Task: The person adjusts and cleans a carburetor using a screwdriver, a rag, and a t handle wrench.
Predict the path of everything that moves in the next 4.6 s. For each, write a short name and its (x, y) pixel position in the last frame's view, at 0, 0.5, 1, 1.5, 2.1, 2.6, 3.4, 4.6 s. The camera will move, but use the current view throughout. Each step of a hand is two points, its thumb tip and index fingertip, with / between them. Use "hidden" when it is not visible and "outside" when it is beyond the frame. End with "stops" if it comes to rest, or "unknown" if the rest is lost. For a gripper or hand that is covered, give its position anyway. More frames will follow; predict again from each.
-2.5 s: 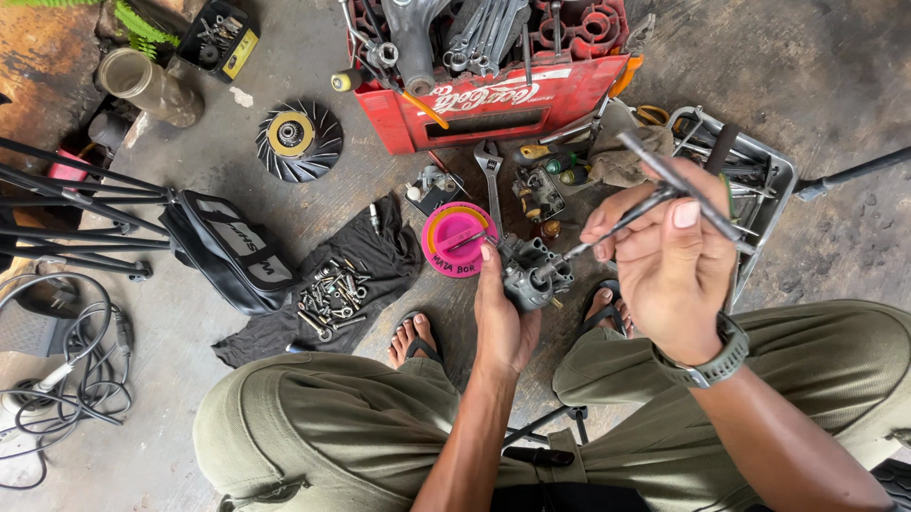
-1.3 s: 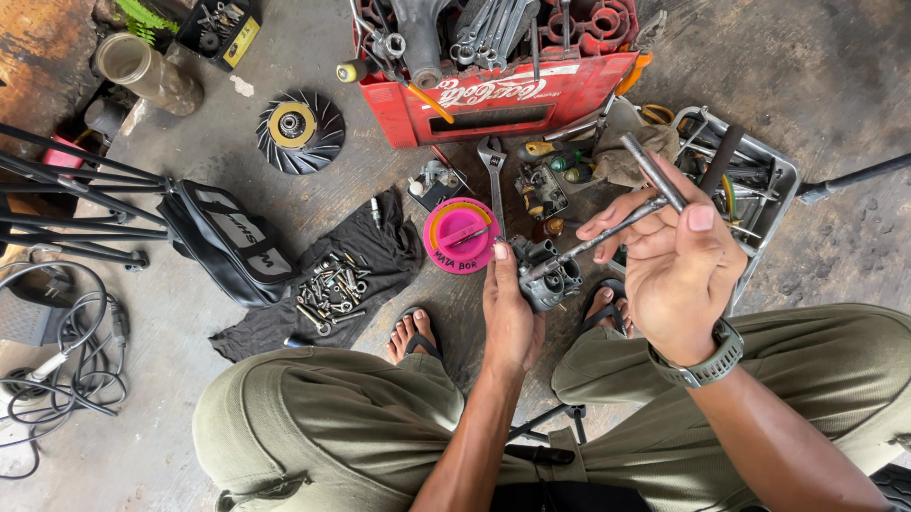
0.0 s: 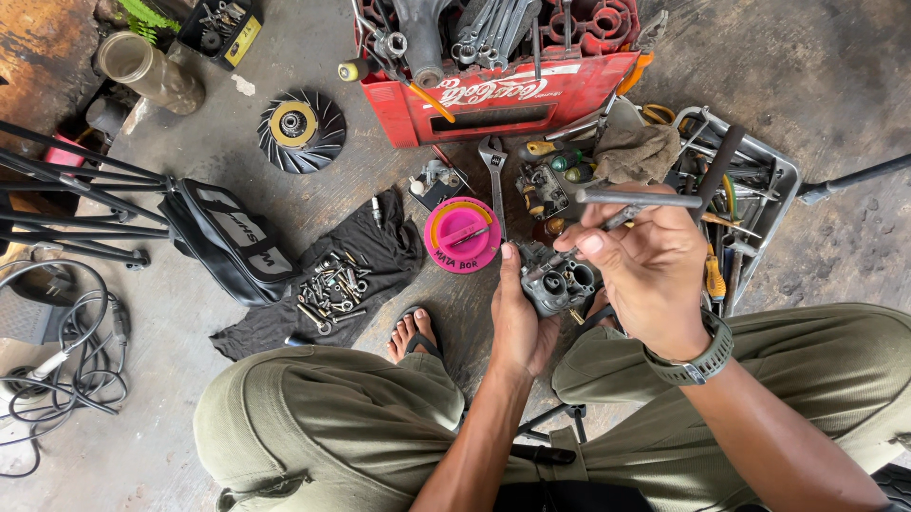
grey metal carburetor: (557, 280) (554, 280) (540, 275) (527, 270) (526, 270) (506, 274) (493, 273) (473, 267)
T-handle socket wrench: (615, 220) (610, 232) (643, 208) (597, 225) (597, 225) (655, 205) (594, 235) (622, 203)
small brass adjusting screw: (576, 316) (575, 316) (569, 308) (562, 302) (562, 301) (560, 294) (545, 287) (524, 278)
left hand: (506, 249)/(548, 242) (505, 249)/(542, 244) (490, 248)/(523, 241) (474, 247)/(510, 238) (474, 248)/(513, 239) (447, 264)/(505, 225) (430, 266)/(485, 222) (412, 258)/(460, 223)
right hand: (581, 241)/(607, 217) (582, 246)/(595, 221) (661, 204)/(656, 190) (607, 223)/(601, 211) (591, 231)/(592, 214) (615, 250)/(632, 214) (565, 271)/(564, 225) (630, 209)/(605, 194)

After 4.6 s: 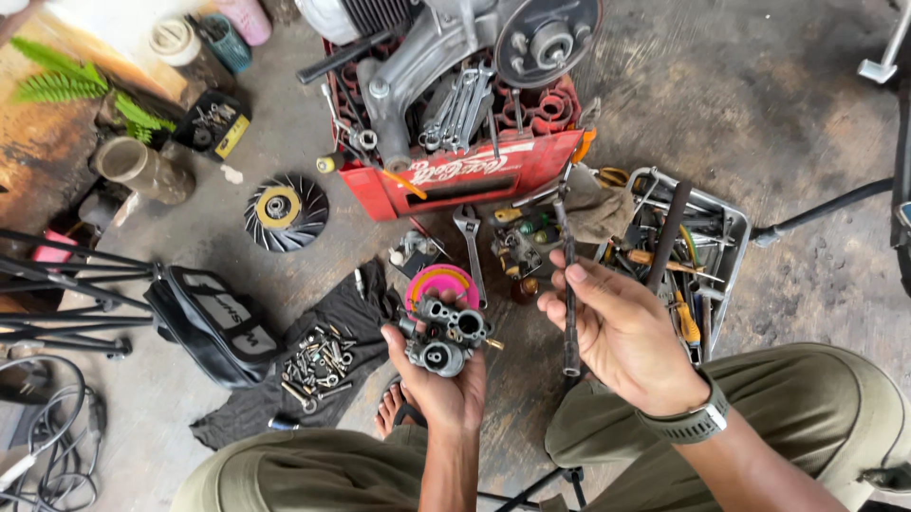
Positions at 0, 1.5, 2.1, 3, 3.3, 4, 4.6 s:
grey metal carburetor: (446, 336) (469, 324) (470, 323) (437, 324) (383, 335) (347, 349) (408, 309)
T-handle socket wrench: (568, 270) (532, 296) (524, 301) (598, 250) (580, 246) (513, 253) (533, 84)
small brass adjusting screw: (494, 343) (507, 345) (507, 345) (480, 339) (431, 328) (398, 340) (449, 318)
left hand: (386, 331)/(430, 294) (417, 320)/(455, 294) (418, 312)/(450, 292) (385, 323)/(421, 291) (328, 343)/(359, 311) (296, 359)/(336, 330) (361, 307)/(390, 303)
right hand: (575, 275)/(553, 262) (535, 300)/(532, 269) (527, 301)/(514, 282) (624, 236)/(615, 217) (595, 233)/(588, 212) (510, 240)/(511, 233) (543, 98)/(537, 90)

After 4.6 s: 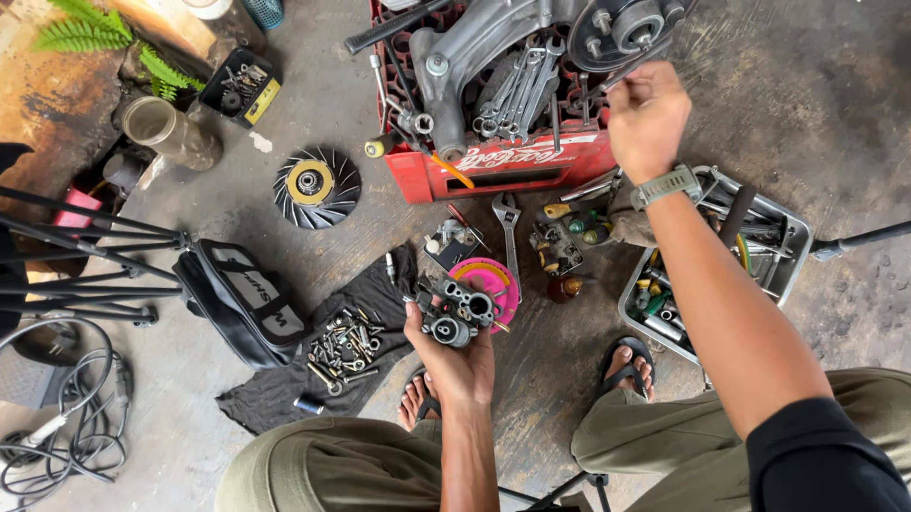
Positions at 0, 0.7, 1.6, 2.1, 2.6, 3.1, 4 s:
grey metal carburetor: (458, 313) (463, 292) (496, 203) (533, 190) (523, 204) (517, 210) (524, 222)
T-handle socket wrench: (626, 74) (594, 93) (564, 110) stops
left hand: (408, 307)/(439, 304) (415, 285)/(458, 262) (450, 172)/(494, 181) (495, 156)/(531, 163) (490, 174)/(525, 176) (479, 177)/(518, 176) (477, 192)/(524, 179)
right hand: (624, 87)/(620, 78) (595, 115)/(592, 106) (578, 129)/(583, 119) (598, 173)/(573, 171) (538, 229)/(543, 233) (577, 205)/(548, 243) (605, 268)/(622, 296)

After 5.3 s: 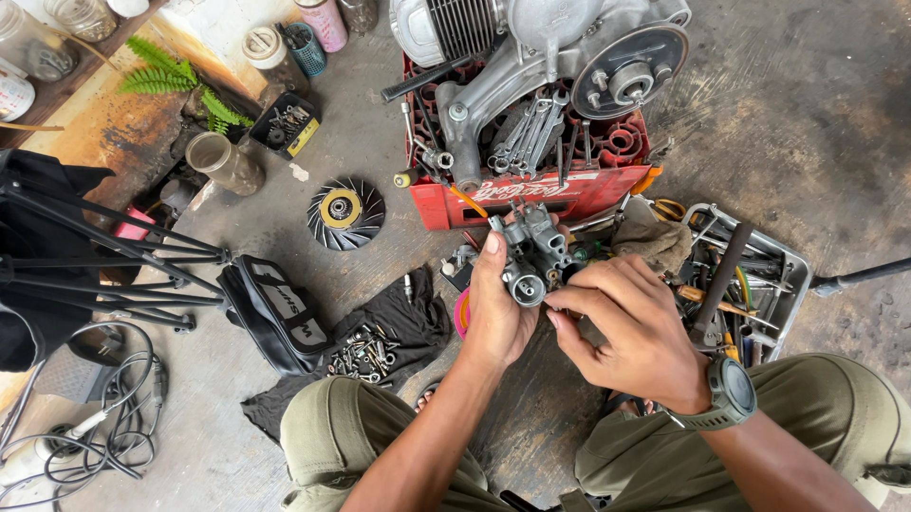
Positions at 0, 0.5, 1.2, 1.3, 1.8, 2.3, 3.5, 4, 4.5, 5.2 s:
grey metal carburetor: (532, 256) (526, 253) (520, 249) (520, 250) (508, 259) (491, 270) (423, 281) (445, 284) (488, 299) (473, 286)
small brass adjusting screw: hidden hidden (557, 289) (554, 290) (541, 285) (527, 297) (456, 316) stops
left hand: (499, 232)/(536, 209) (504, 254)/(516, 226) (535, 253)/(501, 221) (535, 252)/(499, 221) (530, 253)/(486, 232) (521, 266)/(476, 249) (394, 271)/(400, 276) (437, 275)/(431, 269) (499, 308)/(477, 280) (474, 301)/(452, 274)
right hand: (548, 308)/(546, 302) (561, 294)/(548, 284) (562, 288)/(553, 277) (558, 295)/(555, 271) (549, 290)/(549, 288) (529, 302)/(534, 304) (492, 304)/(489, 301) (529, 271)/(514, 265) (568, 286)/(552, 274) (574, 280)/(558, 270)

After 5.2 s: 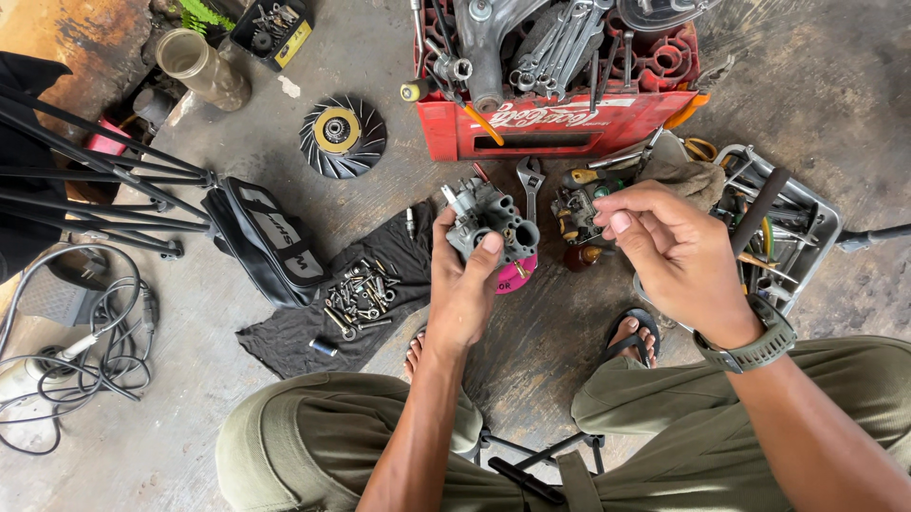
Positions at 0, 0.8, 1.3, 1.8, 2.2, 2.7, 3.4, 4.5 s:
grey metal carburetor: (490, 223) (529, 253) (528, 256) (531, 255) (533, 257) (532, 259) (530, 260) (530, 269)
left hand: (491, 240)/(466, 209) (577, 286)/(508, 219) (569, 281)/(498, 215) (570, 281)/(504, 214) (572, 284)/(508, 214) (570, 281)/(504, 212) (570, 283)/(505, 214) (588, 302)/(504, 247)
right hand: (615, 220)/(596, 208) (560, 273)/(558, 263) (567, 270)/(562, 271) (571, 275)/(562, 272) (576, 277)/(570, 273) (576, 279)/(569, 278) (577, 276)/(573, 272) (574, 317)/(576, 303)

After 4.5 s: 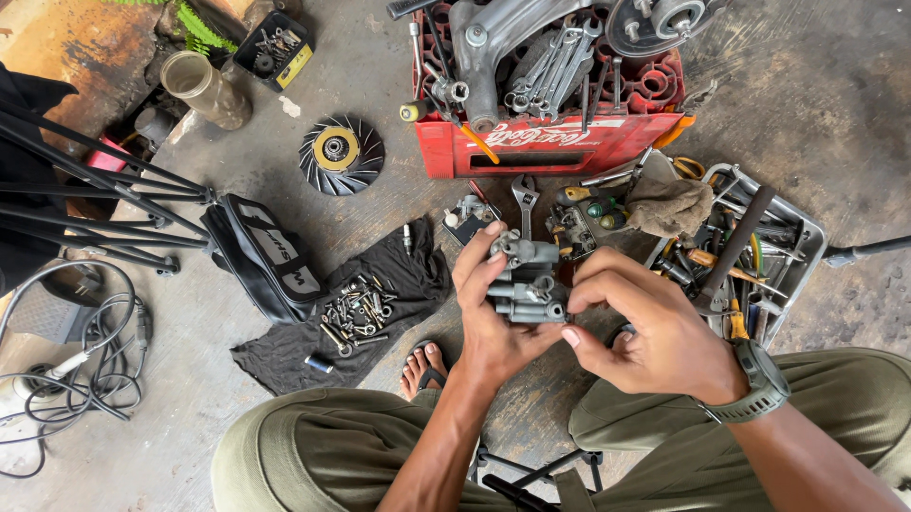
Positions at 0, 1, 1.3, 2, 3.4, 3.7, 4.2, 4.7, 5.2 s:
grey metal carburetor: (527, 280) (527, 274) (530, 273) (515, 258) (515, 260) (515, 259) (517, 260) (518, 260) (456, 237)
thin brass needle screw: (568, 316) (566, 297) (568, 292) (555, 266) (557, 267) (557, 266) (559, 267) (560, 265) (554, 248)
left hand: (583, 312)/(502, 258) (574, 297)/(499, 236) (578, 295)/(505, 232) (563, 294)/(499, 221) (563, 292)/(493, 226) (566, 294)/(494, 224) (564, 292)/(495, 226) (567, 293)/(493, 223) (497, 253)/(432, 212)
right hand: (570, 327)/(572, 312) (571, 303)/(570, 294) (575, 295)/(573, 291) (563, 271)/(556, 268) (566, 275)/(558, 263) (566, 269)/(557, 262) (569, 275)/(563, 256) (574, 274)/(571, 258) (568, 256)/(572, 241)

